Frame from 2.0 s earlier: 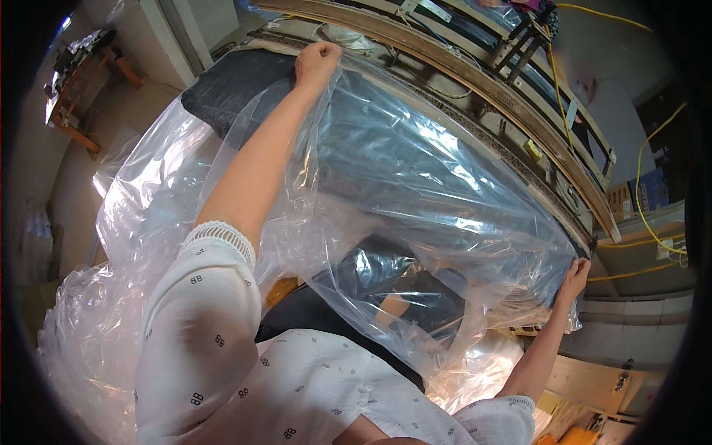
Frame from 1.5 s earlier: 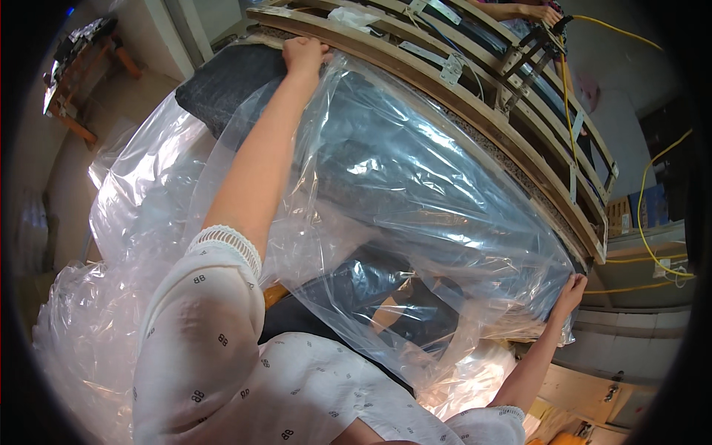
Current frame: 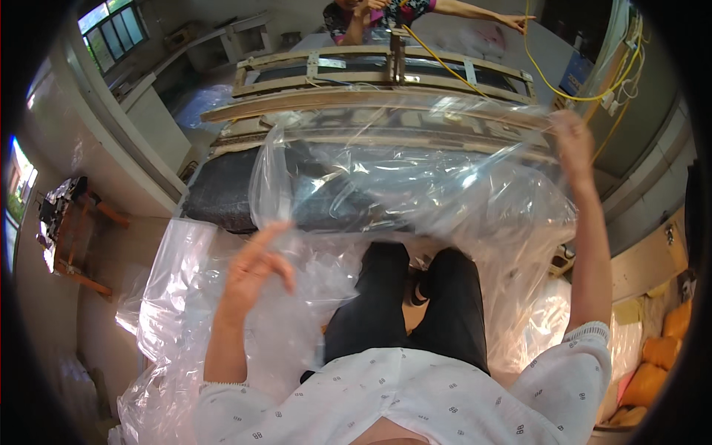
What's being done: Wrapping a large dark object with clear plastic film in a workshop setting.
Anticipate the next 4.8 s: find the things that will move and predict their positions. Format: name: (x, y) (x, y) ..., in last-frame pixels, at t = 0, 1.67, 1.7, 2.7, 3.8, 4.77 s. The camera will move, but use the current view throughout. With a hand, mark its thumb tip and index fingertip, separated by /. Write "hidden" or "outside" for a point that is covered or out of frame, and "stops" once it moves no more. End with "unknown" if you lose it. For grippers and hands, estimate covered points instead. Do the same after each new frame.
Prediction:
large clear plastic sheet: (417, 184) (409, 265) (409, 263) (370, 276) (442, 225) (386, 236)
left hand: (273, 259)/(283, 226) (373, 213)/(375, 199) (369, 211)/(371, 197) (178, 180)/(178, 183) (191, 181)/(191, 181) (201, 164)/(198, 164)
right hand: (558, 122)/(554, 118) (436, 245)/(431, 208) (447, 238)/(448, 201) (502, 365)/(503, 364) (565, 200)/(567, 186) (511, 161)/(511, 160)

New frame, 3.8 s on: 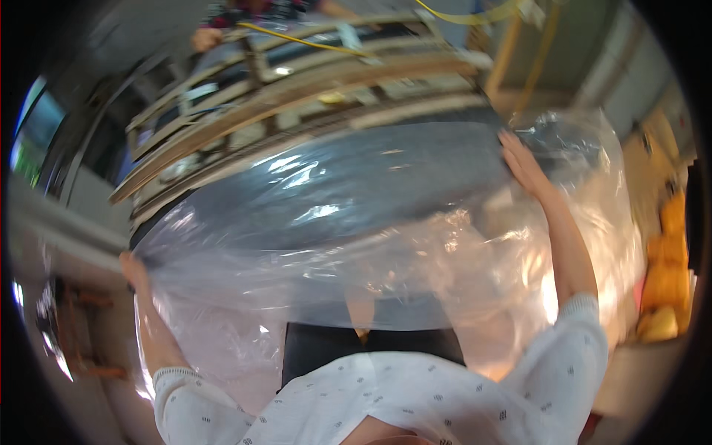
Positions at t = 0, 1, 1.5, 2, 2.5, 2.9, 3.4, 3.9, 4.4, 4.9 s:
large clear plastic sheet: (356, 228) (298, 260) (291, 250) (269, 260) (277, 278) (317, 271) (370, 266) (363, 267) (358, 263) (350, 275)
left hand: (129, 256)/(129, 256) (129, 239)/(127, 238) (134, 245)/(134, 244) (134, 238)/(135, 239) (133, 235)/(134, 236) (137, 234)/(139, 236) (148, 215)/(148, 216) (119, 254)/(118, 253) (117, 257)/(115, 257) (112, 305)/(113, 299)
right hand: (505, 151)/(504, 132) (415, 131)/(415, 129) (298, 353)/(293, 349) (375, 221)/(339, 186) (608, 164)/(603, 135) (452, 228)/(456, 182) (665, 107)/(661, 91) (484, 153)/(491, 143) (456, 130)/(461, 131) (444, 130)/(444, 127)

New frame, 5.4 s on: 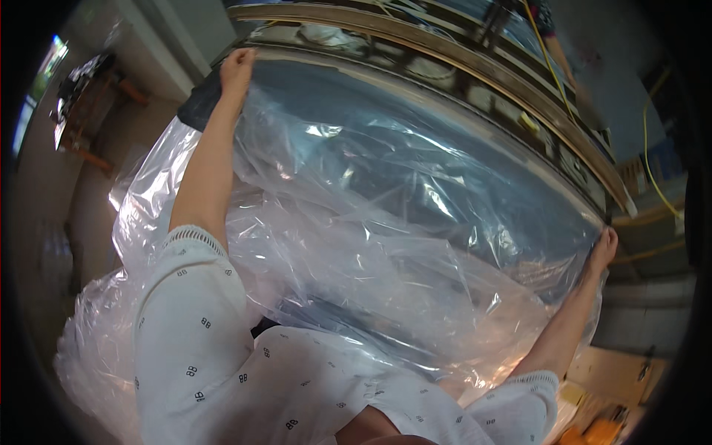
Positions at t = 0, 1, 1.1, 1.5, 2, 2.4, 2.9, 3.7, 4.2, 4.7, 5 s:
large clear plastic sheet: (389, 228) (390, 204) (391, 203) (387, 202) (369, 196) (344, 200) (353, 229) (439, 308) (431, 311) (427, 336) (420, 294)
left hand: (253, 52)/(251, 52) (249, 46)/(253, 47) (242, 47)/(245, 47) (230, 47)/(238, 50) (213, 33)/(225, 36) (172, 73)/(176, 72) (153, 82)/(157, 78) (503, 233)/(495, 227) (158, 136)/(155, 129) (225, 82)/(223, 71) (227, 72)/(223, 73)
right hand: (606, 229)/(607, 227) (615, 222)/(614, 225) (617, 223)/(615, 223) (619, 224)/(613, 225) (607, 235)/(607, 233) (596, 248)/(603, 244) (584, 246)/(591, 240) (559, 271)/(561, 259) (459, 346)/(473, 345) (479, 437)/(489, 430) (582, 409)/(580, 411)

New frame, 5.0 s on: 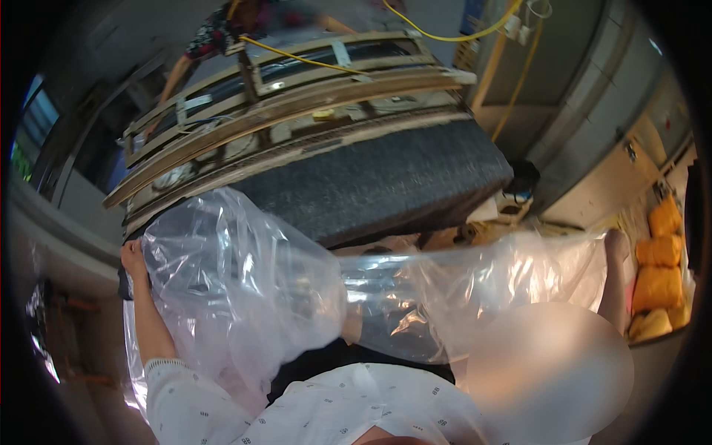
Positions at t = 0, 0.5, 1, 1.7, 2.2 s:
large clear plastic sheet: (339, 289) (329, 236) (301, 243) (300, 261) (306, 267)
left hand: (136, 241)/(134, 243) (121, 288)/(121, 292) (137, 239)/(135, 241) (149, 228)/(147, 227) (160, 220)/(158, 219)
right hand: (613, 233)/(613, 236) (490, 154)/(491, 138) (489, 132)/(497, 131) (422, 268)/(413, 258) (485, 269)/(481, 260)

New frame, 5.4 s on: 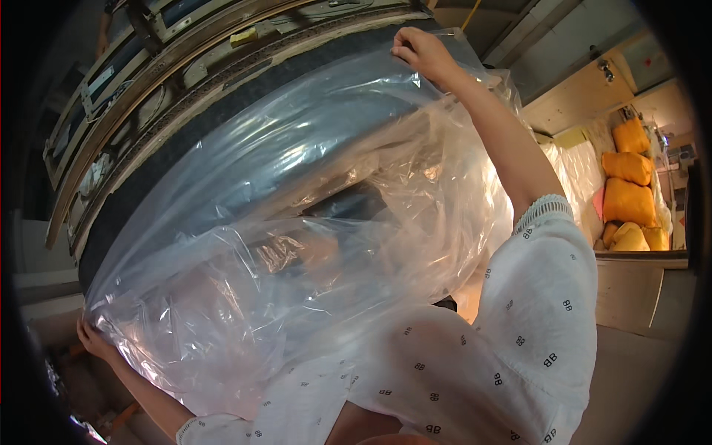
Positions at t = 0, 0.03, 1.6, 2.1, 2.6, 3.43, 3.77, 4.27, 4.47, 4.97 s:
large clear plastic sheet: (300, 222) (298, 223) (294, 252) (256, 236) (234, 224) (243, 223) (258, 208) (309, 211) (326, 204) (351, 208)
left hand: (83, 322)/(78, 318) (83, 329)/(78, 324) (123, 387)/(117, 378) (77, 266)/(78, 264) (73, 239)/(74, 238) (68, 241)/(71, 237) (62, 259)/(63, 256) (134, 147)/(129, 139) (323, 65)/(304, 57) (147, 232)/(152, 236)
right hand: (398, 48)/(402, 43) (395, 52)/(400, 46) (380, 38)/(379, 32) (419, 12)/(418, 8) (411, 4)/(412, 6) outside (472, 3)/(458, 9) (456, 54)/(446, 63) (438, 47)/(422, 48) (420, 67)/(428, 47)

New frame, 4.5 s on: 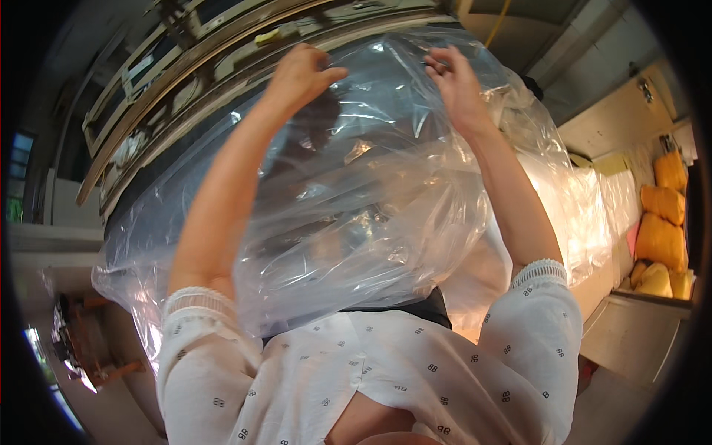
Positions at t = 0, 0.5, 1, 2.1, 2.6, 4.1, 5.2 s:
large clear plastic sheet: (334, 200) (355, 207) (320, 213) (316, 231) (312, 225) (294, 226) (286, 204)
left hand: (337, 68)/(321, 61) (171, 204)/(176, 208) (115, 266)/(117, 272) (110, 216)/(111, 221) (125, 208)/(126, 209) (122, 231)/(122, 229) (119, 236)/(120, 234)
right hand: (452, 51)/(438, 52) (439, 72)/(448, 52) (470, 51)/(485, 52) (437, 234)/(437, 252) (667, 197)/(669, 141) (477, 199)/(483, 197) (410, 99)/(433, 93)

